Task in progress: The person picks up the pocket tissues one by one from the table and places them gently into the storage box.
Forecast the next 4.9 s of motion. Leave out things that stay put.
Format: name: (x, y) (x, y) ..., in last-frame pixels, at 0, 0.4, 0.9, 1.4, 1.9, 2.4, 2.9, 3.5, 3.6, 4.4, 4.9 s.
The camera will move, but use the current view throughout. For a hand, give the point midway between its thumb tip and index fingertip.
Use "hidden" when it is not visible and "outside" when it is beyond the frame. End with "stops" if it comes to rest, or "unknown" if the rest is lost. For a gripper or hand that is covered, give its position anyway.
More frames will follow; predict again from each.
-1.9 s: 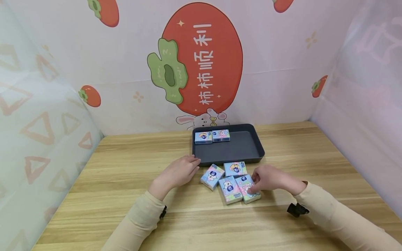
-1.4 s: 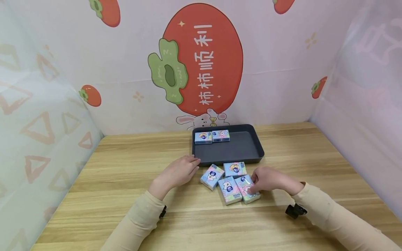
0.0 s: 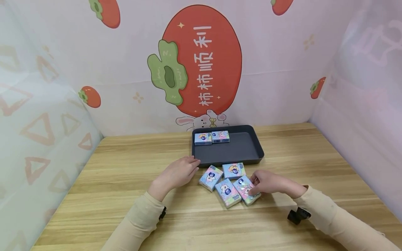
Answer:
pastel blue and pink pocket tissue pack: (247, 190) (247, 190) (248, 189) (249, 187) (252, 183) (252, 173) (248, 161) (246, 155) (245, 153) (243, 144) (241, 140)
right hand: (248, 191) (249, 191) (249, 189) (251, 185) (253, 180) (252, 169) (250, 157) (247, 150) (246, 148) (243, 139) (242, 135)

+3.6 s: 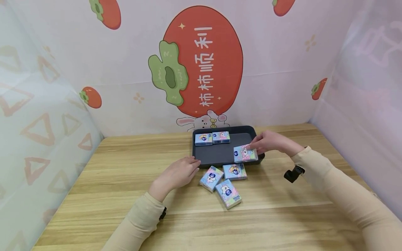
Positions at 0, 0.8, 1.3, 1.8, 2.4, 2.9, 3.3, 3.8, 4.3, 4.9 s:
pastel blue and pink pocket tissue pack: (246, 154) (243, 145) (241, 141) (241, 137) (240, 135) stops
right hand: (247, 149) (244, 140) (242, 136) (242, 133) stops

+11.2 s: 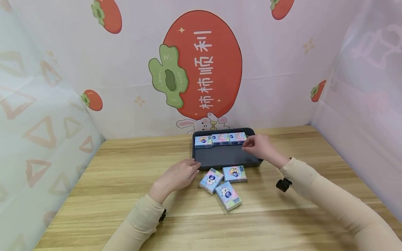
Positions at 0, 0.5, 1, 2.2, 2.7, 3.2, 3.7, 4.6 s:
right hand: (241, 149) (240, 159) (235, 172) (229, 197) (230, 200) stops

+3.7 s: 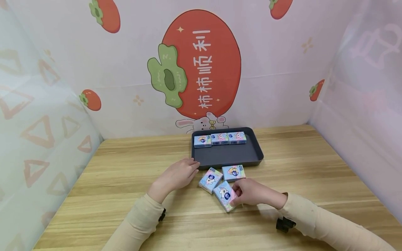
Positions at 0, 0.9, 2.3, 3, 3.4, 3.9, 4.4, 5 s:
pastel blue pocket tissue pack with white bunny: (227, 196) (227, 196) (228, 181) (230, 171) (229, 165) (225, 159) (223, 156) (219, 153)
right hand: (230, 201) (230, 200) (233, 179) (234, 168) (232, 162) (229, 156) (225, 153) (220, 150)

